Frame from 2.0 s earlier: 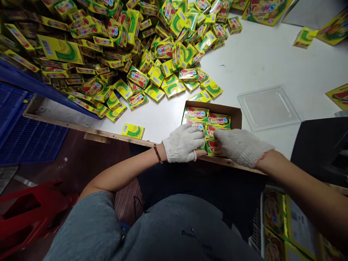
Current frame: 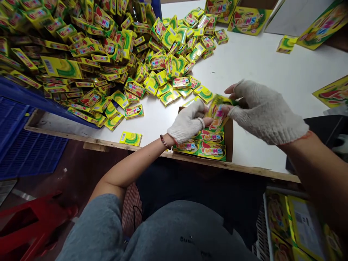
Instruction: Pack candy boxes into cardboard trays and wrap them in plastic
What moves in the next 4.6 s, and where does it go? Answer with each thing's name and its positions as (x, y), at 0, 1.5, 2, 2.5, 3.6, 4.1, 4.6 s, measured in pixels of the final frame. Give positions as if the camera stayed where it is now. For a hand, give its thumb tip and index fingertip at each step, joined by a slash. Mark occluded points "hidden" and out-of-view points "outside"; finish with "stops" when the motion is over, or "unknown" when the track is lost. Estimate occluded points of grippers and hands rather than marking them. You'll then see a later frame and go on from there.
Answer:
yellow-green candy box: (219, 112) (214, 111) (216, 119) hidden (213, 120) stops
yellow-green candy box: (194, 103) (194, 103) (194, 103) (194, 103) (203, 95) (215, 149) (209, 150)
yellow-green candy box: (170, 96) (170, 96) (170, 96) (170, 96) (173, 95) (173, 96) (189, 105)
left hand: (214, 117)/(210, 114) (212, 119)/(220, 102) (205, 122)/(208, 122) (217, 132)/(222, 125) (169, 102)/(170, 97) (175, 100)/(168, 97) (183, 116)/(181, 96)
right hand: (222, 108)/(217, 94) (218, 108)/(213, 105) (222, 115)/(218, 116) (224, 111)/(220, 116) (207, 100)/(208, 98) (221, 141)/(214, 142) (217, 147)/(216, 150)

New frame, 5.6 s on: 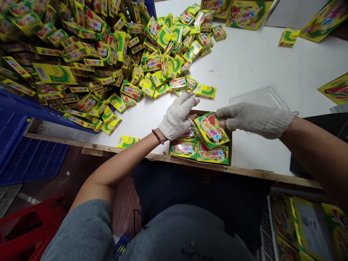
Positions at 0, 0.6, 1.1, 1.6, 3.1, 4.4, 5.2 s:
yellow-green candy box: (211, 129) (202, 123) (209, 133) stops
yellow-green candy box: (179, 83) (185, 87) (191, 90) (218, 118) (211, 121) stops
yellow-green candy box: hidden hidden hidden (180, 89) hidden (168, 102) (199, 169)
left hand: (192, 115)/(201, 102) (179, 89)/(183, 82) (190, 102)/(190, 85) (201, 118)/(207, 115) (204, 84)/(202, 84) (165, 105)/(166, 106) (191, 161)/(193, 162)
right hand: (214, 124)/(209, 124) (204, 135)/(202, 122) (213, 133)/(213, 136) (232, 113)/(226, 112) (198, 101)/(200, 91) (194, 159)/(181, 148) (200, 152)/(188, 144)

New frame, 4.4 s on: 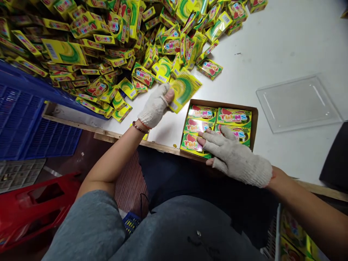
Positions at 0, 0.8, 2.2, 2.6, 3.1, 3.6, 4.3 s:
yellow-green candy box: (184, 90) (210, 168) (208, 172) (203, 164) (203, 173) (189, 116) (212, 106)
left hand: (181, 93)/(181, 94) (205, 157)/(207, 159) (204, 168)/(202, 162) (204, 161)/(198, 158) (203, 169)/(200, 165) (179, 107)/(181, 117) (201, 100)/(203, 93)
right hand: (207, 155)/(194, 142) (215, 149)/(203, 139) (210, 150)/(208, 149) (214, 152)/(208, 148) (215, 149)/(212, 152) (202, 139)/(198, 142) unknown

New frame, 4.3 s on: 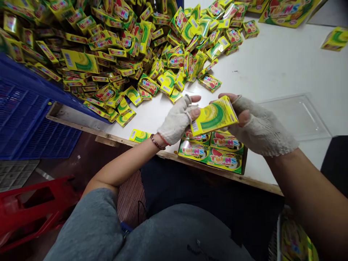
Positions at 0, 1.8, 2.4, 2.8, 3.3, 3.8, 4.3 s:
yellow-green candy box: (214, 116) (224, 162) stops
yellow-green candy box: hidden (199, 101) (197, 117) (199, 118) (202, 118) (197, 118) (194, 120)
left hand: (205, 110)/(207, 104) (192, 102)/(198, 98) (194, 112)/(195, 115) (192, 120)/(192, 122) (202, 133)/(198, 127) (198, 133)/(194, 126) (196, 134)/(193, 129)

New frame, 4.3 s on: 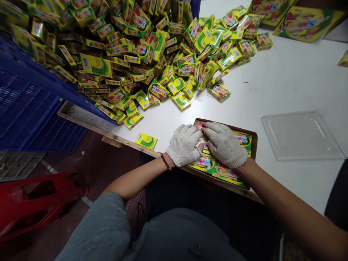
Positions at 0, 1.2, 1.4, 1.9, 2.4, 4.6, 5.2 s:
yellow-green candy box: (202, 128) (212, 131) (212, 131) (212, 131) hidden hidden hidden
yellow-green candy box: (146, 141) (146, 141) (150, 143) (184, 133) (223, 164) hidden hidden
yellow-green candy box: hidden hidden hidden hidden hidden (224, 107) (209, 128)
left hand: (202, 142)/(200, 136) (167, 140)/(170, 132) (148, 146)/(149, 138) (173, 135)/(175, 129) (205, 141)/(205, 139) unknown
right hand: (207, 136)/(198, 131) (222, 140)/(217, 121) (203, 150)/(203, 133) (229, 131)/(216, 127) (227, 143)/(221, 140) (227, 109)/(222, 102) (209, 124)/(205, 119)

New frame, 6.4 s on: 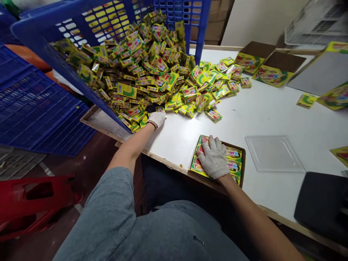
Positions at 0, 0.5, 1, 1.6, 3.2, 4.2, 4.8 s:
yellow-green candy box: (160, 110) (178, 119) (212, 136) (222, 173) (228, 175) stops
yellow-green candy box: hidden hidden hidden hidden (241, 143) (232, 161) (232, 161)
yellow-green candy box: hidden hidden hidden hidden hidden (226, 132) (227, 151)
left hand: (166, 119)/(163, 115) (173, 119)/(167, 113) (206, 144)/(216, 121) (209, 176)/(214, 160) (224, 146)/(224, 142) (216, 121)/(214, 125) (214, 146)/(221, 140)
right hand: (199, 150)/(202, 139) (195, 147)/(199, 136) (209, 133)/(208, 127) (228, 162)/(225, 166) (240, 143)/(233, 138) (240, 135)/(238, 127) (229, 141)/(229, 149)

